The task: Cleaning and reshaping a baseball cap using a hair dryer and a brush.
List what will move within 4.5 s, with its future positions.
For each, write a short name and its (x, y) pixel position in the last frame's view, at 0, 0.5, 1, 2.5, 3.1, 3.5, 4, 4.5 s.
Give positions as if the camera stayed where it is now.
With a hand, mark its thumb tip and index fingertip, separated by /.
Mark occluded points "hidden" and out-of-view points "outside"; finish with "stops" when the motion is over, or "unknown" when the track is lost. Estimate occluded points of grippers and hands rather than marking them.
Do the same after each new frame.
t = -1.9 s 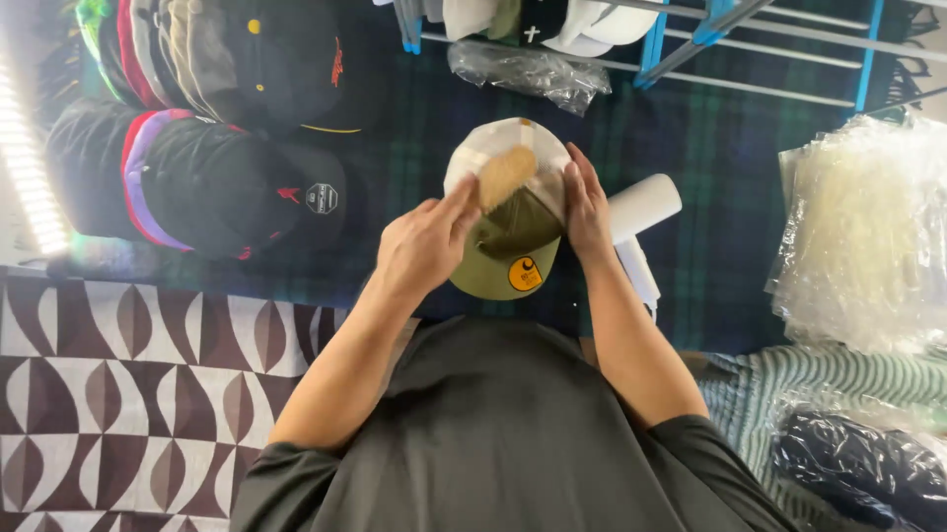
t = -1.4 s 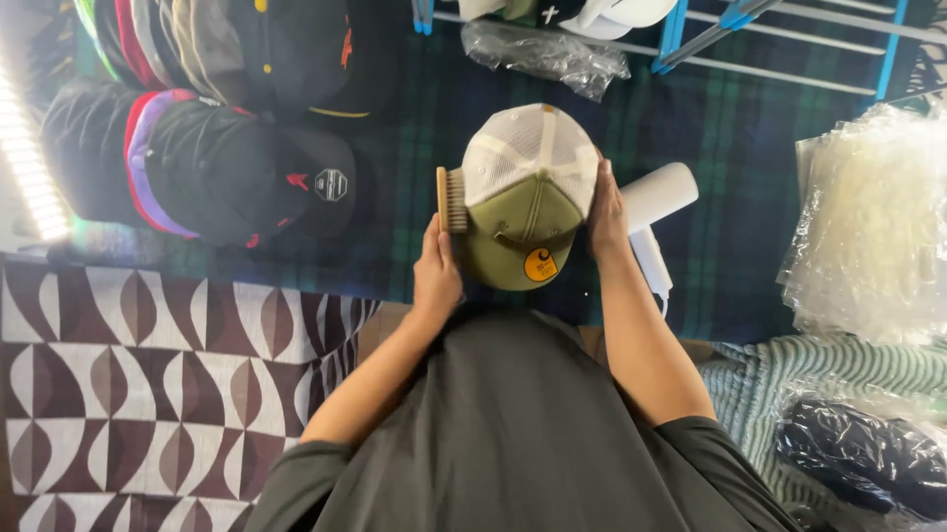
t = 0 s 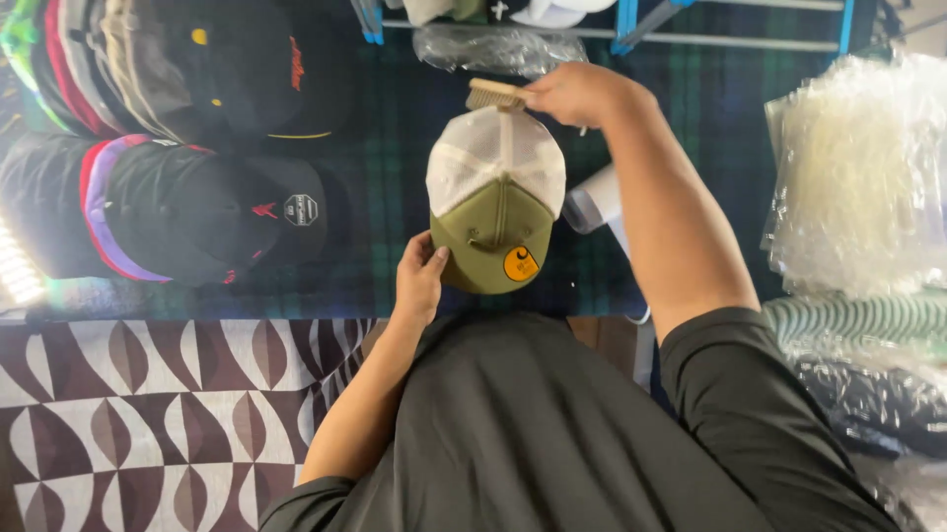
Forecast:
wooden brush: (506, 95) (581, 189) (519, 194) (596, 218) (597, 165) (534, 251) (543, 271) (572, 248)
left hand: (442, 246)/(438, 232) (439, 244)/(435, 232) (443, 245)/(438, 229) (443, 243)/(439, 229) (443, 248)/(439, 233) (435, 245)/(442, 238) (419, 244)/(437, 250) (432, 250)/(439, 248)
right hand: (535, 95)/(520, 97) (591, 216)/(589, 210) (539, 236)/(543, 207) (594, 254)/(608, 235) (598, 196)/(602, 185) (553, 289)/(560, 272) (563, 301)/(569, 285) (578, 282)/(590, 269)

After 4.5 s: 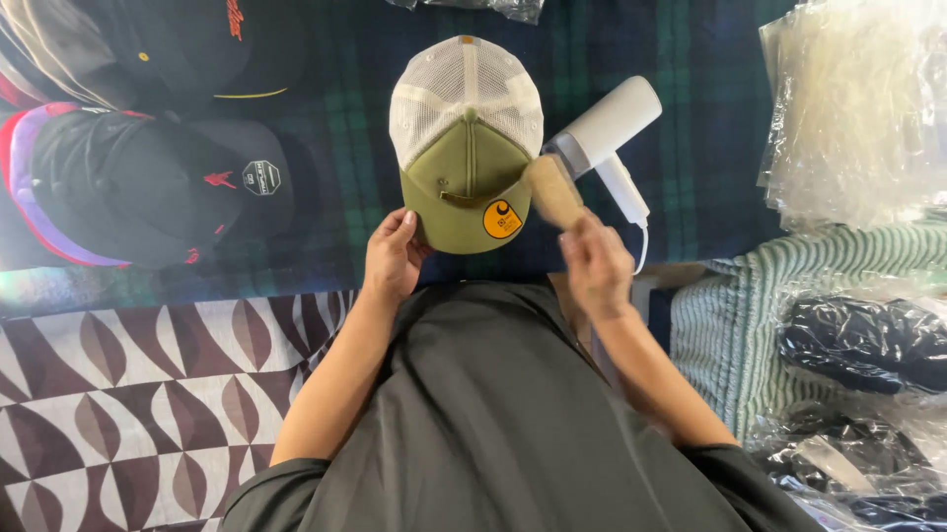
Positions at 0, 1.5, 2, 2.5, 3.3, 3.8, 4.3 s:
wooden brush: (556, 198) (503, 5) (462, 112) (543, 90) (384, 89) (376, 119) (385, 164)
left hand: (409, 214)/(417, 211) (401, 36)/(440, 61) (389, 59)/(426, 61) (387, 61)/(421, 59) (394, 154)/(376, 109) (366, 134)/(371, 149) (385, 201)/(381, 179)
right hand: (565, 235)/(577, 220) (523, 49)/(518, 69) (504, 141)/(505, 115) (561, 122)/(565, 148) (474, 200)/(480, 153) (529, 148)/(528, 113) (527, 148)/(528, 113)

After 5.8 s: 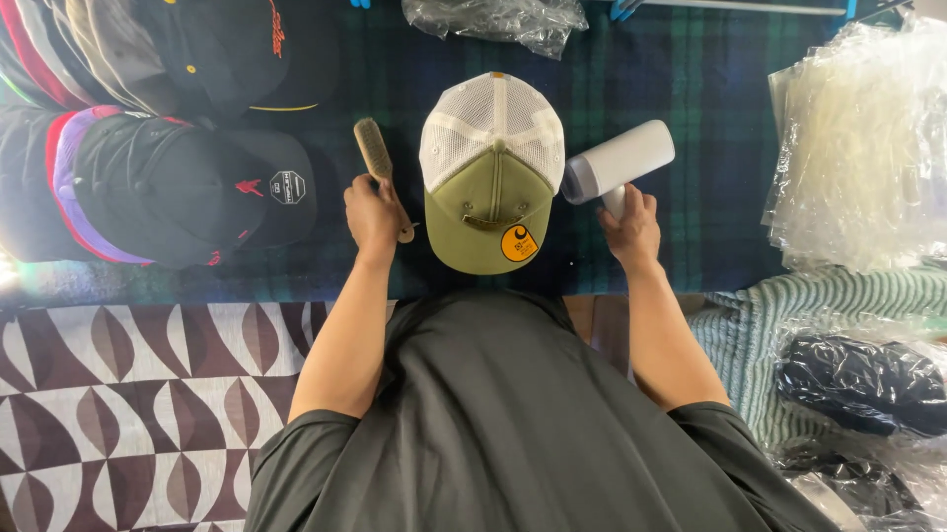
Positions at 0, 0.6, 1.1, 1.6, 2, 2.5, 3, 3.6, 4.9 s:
wooden brush: (377, 163) (397, 222) stops
white hair dryer: (618, 166) (663, 175) (361, 167) (350, 143) (355, 136) (361, 130) (353, 129) (469, 49) (324, 157)
left hand: (382, 182)/(370, 181) (499, 276)/(497, 241) (409, 237)/(412, 197) (404, 190)/(392, 183) (410, 176)/(396, 148) (419, 175)/(405, 168) (407, 175)/(386, 153) (434, 125)/(409, 90) (350, 207)/(325, 192)
right hand: (599, 210)/(623, 186) (625, 220)/(632, 204) (433, 303)/(429, 226) (569, 106)/(553, 88) (565, 100)/(536, 91) (572, 112)/(539, 97) (579, 104)/(574, 87) (526, 141)/(533, 107) (517, 140)/(529, 104)

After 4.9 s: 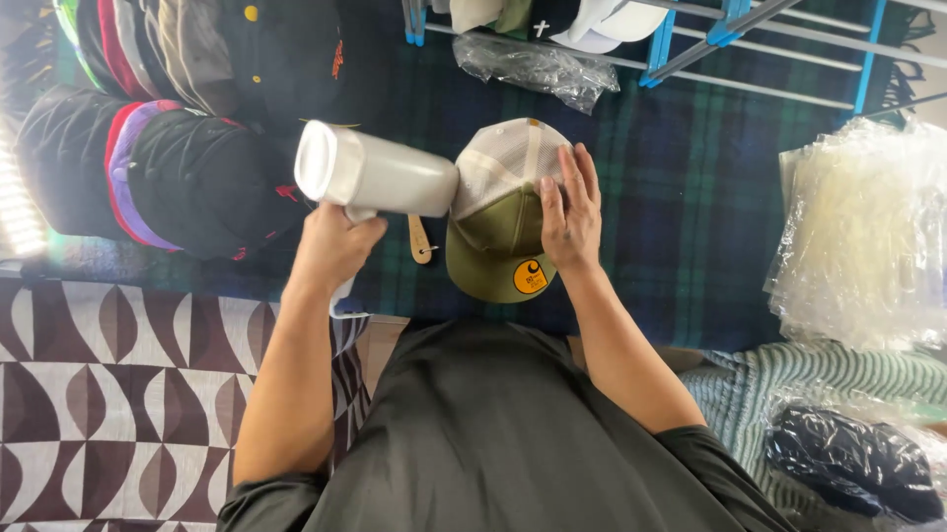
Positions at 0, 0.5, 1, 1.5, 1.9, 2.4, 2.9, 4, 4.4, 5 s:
white hair dryer: (374, 174) (509, 94) (463, 132) (475, 112) (394, 180) (393, 170) (418, 90) (640, 177) (584, 103) (606, 83)
left hand: (383, 222)/(360, 205) (467, 137)/(458, 128) (451, 183)/(420, 160) (451, 176)/(424, 151) (406, 221)/(392, 210) (394, 215)/(388, 192) (393, 138)/(392, 140) (480, 242)/(459, 206) (482, 247)/(452, 228) (474, 251)/(455, 229)
right hand: (546, 183)/(562, 151) (541, 184)/(547, 151) (550, 184)/(549, 174) (550, 180)/(562, 147) (549, 182)/(563, 147) (559, 181)/(560, 170) (555, 182)/(564, 149) (631, 239)/(649, 238) (595, 173)/(607, 120) (639, 104)/(634, 120)

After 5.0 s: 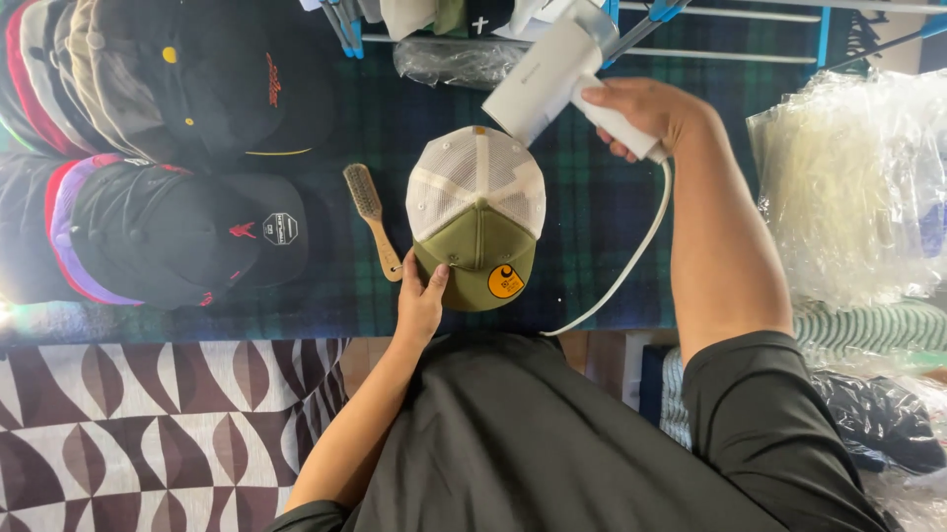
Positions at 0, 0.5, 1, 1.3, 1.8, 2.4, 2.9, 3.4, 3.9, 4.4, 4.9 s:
white hair dryer: (550, 77) (620, 180) (529, 112) (606, 189) (614, 197) (581, 153) (592, 206) (585, 191) (557, 277) (518, 296) (492, 291)
right hand: (587, 95)/(586, 110) (635, 225)/(630, 214) (559, 163)/(572, 115) (594, 252)/(620, 267) (620, 240)/(613, 228) (607, 177)/(596, 189) (589, 266)/(620, 288) (572, 253)/(604, 258) (560, 330)/(576, 325) (536, 340)/(552, 343) (515, 346)/(532, 318)

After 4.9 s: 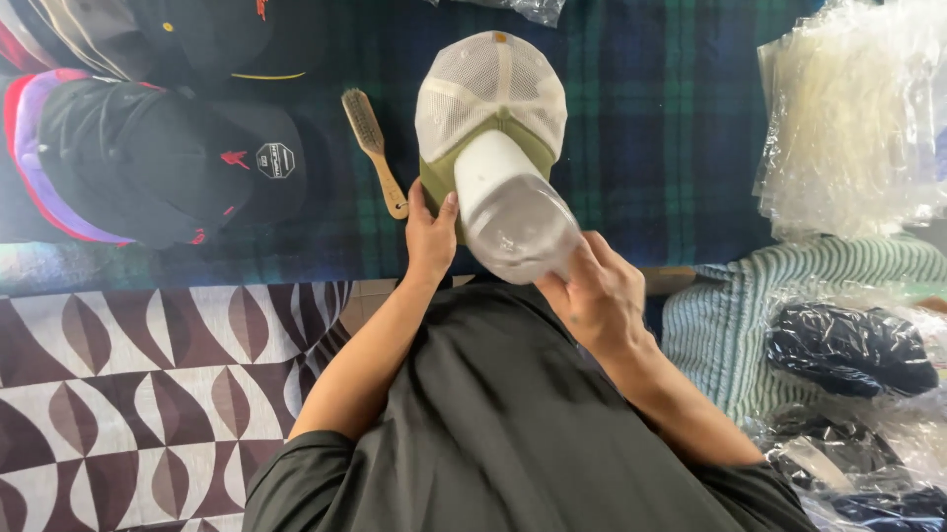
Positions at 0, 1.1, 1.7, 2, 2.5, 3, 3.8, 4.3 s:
white hair dryer: (512, 207) (615, 20) (610, 210) (539, 260) (464, 243) (415, 225) (556, 229) (628, 192)
left hand: (453, 187)/(426, 169) (451, 197)/(425, 175) (426, 193)/(431, 182) (415, 200)/(428, 194) (378, 199)/(432, 189) (375, 204)/(437, 200) (428, 201)/(432, 194) (410, 139)/(386, 108)
right hand: (537, 265)/(555, 233) (642, 53)/(630, 58) (623, 257)/(639, 262) (572, 297)/(586, 277) (502, 280)/(503, 228) (467, 255)/(456, 202) (586, 266)/(599, 256) (611, 235)/(632, 255)

